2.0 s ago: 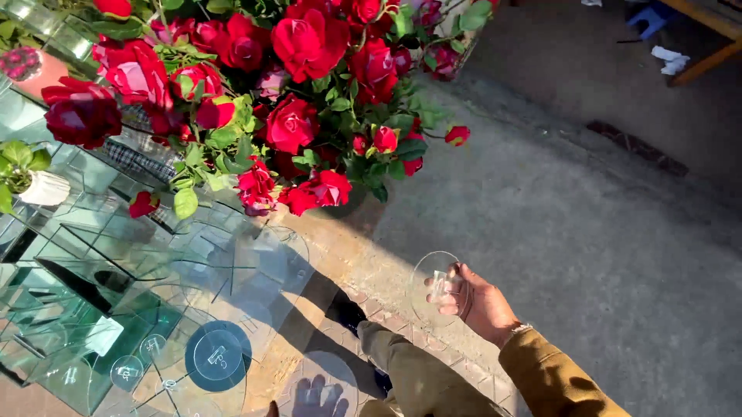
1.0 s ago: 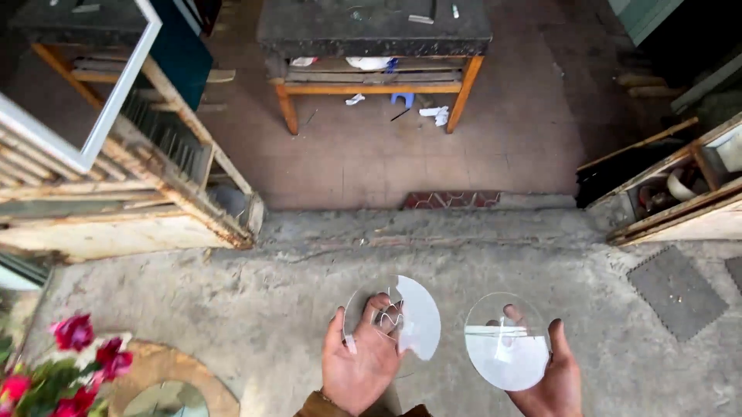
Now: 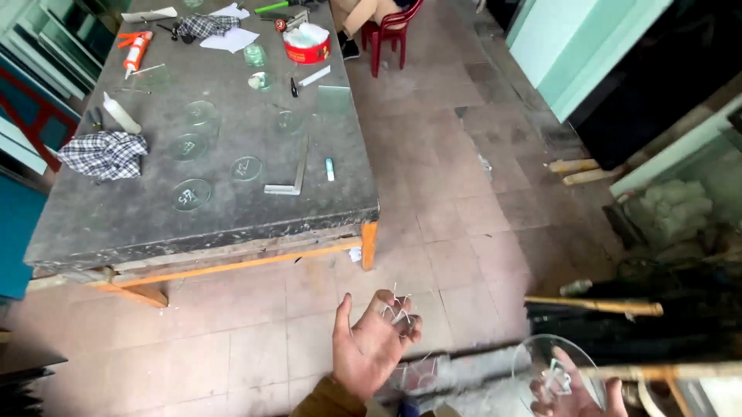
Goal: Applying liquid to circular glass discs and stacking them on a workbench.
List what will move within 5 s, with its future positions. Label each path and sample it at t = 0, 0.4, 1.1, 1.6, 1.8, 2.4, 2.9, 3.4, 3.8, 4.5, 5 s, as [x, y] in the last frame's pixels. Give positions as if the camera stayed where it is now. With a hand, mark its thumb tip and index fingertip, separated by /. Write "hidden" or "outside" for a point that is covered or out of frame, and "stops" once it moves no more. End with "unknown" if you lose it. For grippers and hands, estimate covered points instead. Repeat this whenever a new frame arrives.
round glass lid marked 13: [556, 376] [502, 185] [405, 73] [357, 81] [351, 84] [338, 83] [336, 86] [330, 71] [338, 72] [336, 73] [331, 65]
round glass lid marked 15: [394, 310] [410, 169] [370, 109] [347, 131] [345, 138] [346, 147] [329, 83] [327, 63] [335, 66] [334, 74] [330, 67]
left hand: [351, 297]/[388, 311] [382, 165]/[406, 167] [357, 117]/[364, 111] [336, 135]/[341, 132] [335, 140]/[339, 139] [344, 151]/[340, 151] [336, 85]/[339, 84] [328, 66]/[320, 70] [329, 68]/[323, 67] [326, 77]/[319, 79] [324, 71]/[315, 86]
right hand: [616, 351]/[552, 327] [537, 168]/[498, 168] [410, 56]/[397, 69] [354, 63]/[348, 78] [346, 67]/[341, 83] [329, 67]/[327, 86] [327, 73]/[323, 87] [323, 61]/[318, 71] [324, 63]/[324, 78] [325, 62]/[323, 79] [336, 63]/[319, 68]

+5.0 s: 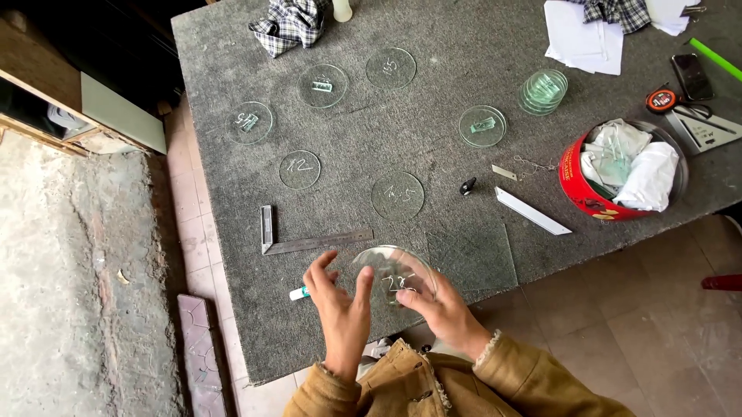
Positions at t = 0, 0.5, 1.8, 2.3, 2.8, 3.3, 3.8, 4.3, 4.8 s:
round glass lid marked 13: [397, 280] [371, 283] [375, 294] [376, 293] [375, 294] [391, 285] [444, 260] [419, 271] [404, 220]
round glass lid marked 15: [391, 279] [369, 287] [373, 298] [374, 297] [375, 298] [379, 295] [374, 296] stops
left hand: [367, 270]/[340, 256] [317, 255]/[367, 218] [329, 269]/[370, 237] [331, 268]/[375, 237] [333, 267]/[376, 237] [340, 262]/[382, 249] [361, 281]/[368, 277] [413, 266]/[405, 247] [351, 222]/[387, 204]
right hand: [398, 294]/[389, 253] [383, 303]/[340, 299] [393, 294]/[385, 268] [394, 290]/[387, 269] [390, 293]/[379, 270] [403, 291]/[400, 271] [440, 275]/[429, 270] [420, 283]/[411, 277] [499, 181]/[501, 167]

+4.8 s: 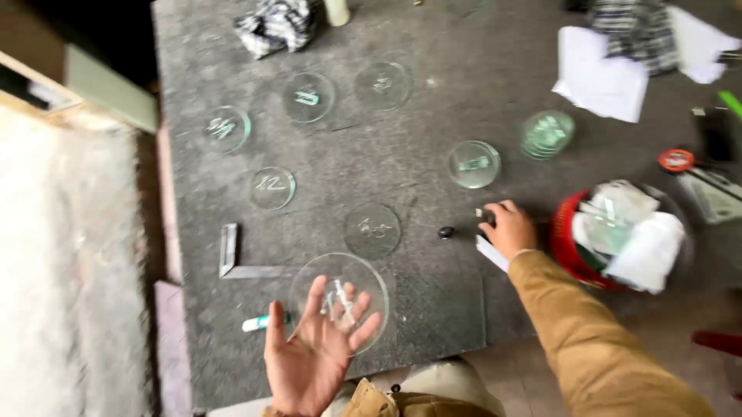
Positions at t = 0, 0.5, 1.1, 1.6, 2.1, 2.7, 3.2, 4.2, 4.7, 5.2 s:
round glass lid marked 13: [340, 303] [356, 319] [356, 347] [338, 372] [336, 374] [349, 382] [357, 374] [398, 342] [428, 351] [429, 357]
small metal razor blade: [483, 214] [484, 211] [353, 338] [330, 368] [355, 367] [359, 356] [342, 374] [401, 359] [428, 374] [427, 379]
left hand: [276, 302]/[322, 283] [294, 311]/[344, 278] [306, 333]/[352, 313] [289, 360]/[333, 333] [285, 369]/[327, 341] [296, 374]/[339, 344] [311, 366]/[345, 342] [347, 344]/[389, 328] [382, 335]/[422, 328] [383, 344]/[422, 334]
right hand: [482, 224]/[486, 209] [480, 205]/[479, 207] [368, 323]/[374, 326] [352, 346]/[357, 345] [361, 368]/[361, 382] [366, 356]/[374, 360] [351, 370]/[355, 387] [408, 364]/[412, 369] [431, 372]/[439, 381] [431, 372]/[434, 390]

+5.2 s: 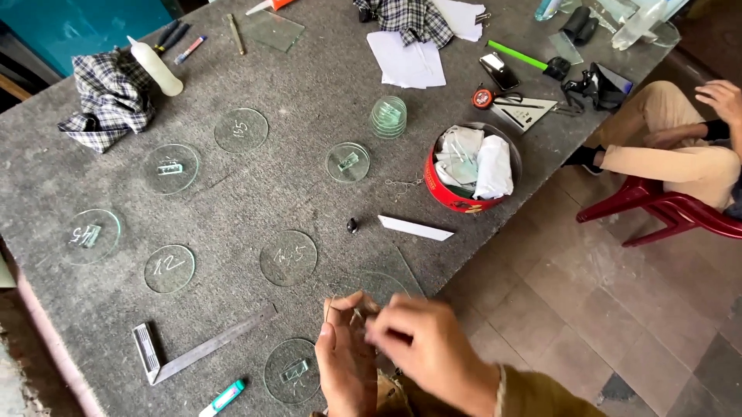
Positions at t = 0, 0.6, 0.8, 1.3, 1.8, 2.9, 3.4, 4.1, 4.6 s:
round glass lid marked 13: [371, 315] [361, 326] [355, 325] [342, 339] [339, 292] [375, 251] [336, 311] [300, 355] [315, 334]
small metal razor blade: [364, 321] [353, 321] [349, 320] [394, 271] [374, 355] [399, 203] stops
left hand: [328, 326]/[358, 301] [312, 332]/[348, 312] [305, 334]/[343, 313] [282, 344]/[323, 319] [297, 301]/[319, 271] [354, 256]/[366, 241] [302, 323]/[318, 304] [266, 382]/[281, 350] [287, 345]/[298, 332]
right hand: [369, 318]/[378, 330] [349, 347]/[355, 349] [341, 357]/[352, 359] [376, 273]/[381, 277] [357, 321]/[363, 323] [348, 215]/[332, 191] [352, 253]/[344, 235] [367, 231]/[367, 218] [360, 242]/[358, 229]

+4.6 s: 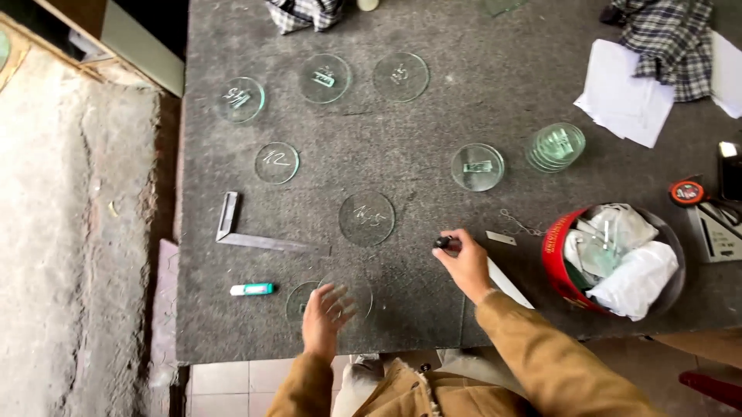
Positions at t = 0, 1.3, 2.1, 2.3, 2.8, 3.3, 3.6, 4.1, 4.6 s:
round glass lid marked 13: [344, 299] [340, 277] [340, 277] [343, 277] [342, 309] [339, 346] [341, 344] stops
small black glue bottle: [448, 243] [404, 306] [420, 305] [419, 305] [410, 314] [399, 333] stops
black pointed bottle cap: [441, 242] [373, 311] [262, 281] stops
left hand: [318, 293]/[332, 287] [375, 297]/[371, 298] [313, 275]/[305, 267] [333, 275]/[321, 266] [329, 300]/[331, 295] [336, 329]/[335, 326] stops
right hand: [436, 252]/[442, 239] [398, 317]/[396, 296] [416, 319]/[415, 296] [414, 318]/[413, 294] [409, 324]/[408, 301] [400, 343]/[397, 321] [400, 341]/[396, 321] [400, 338]/[396, 320] [400, 335]/[395, 317]

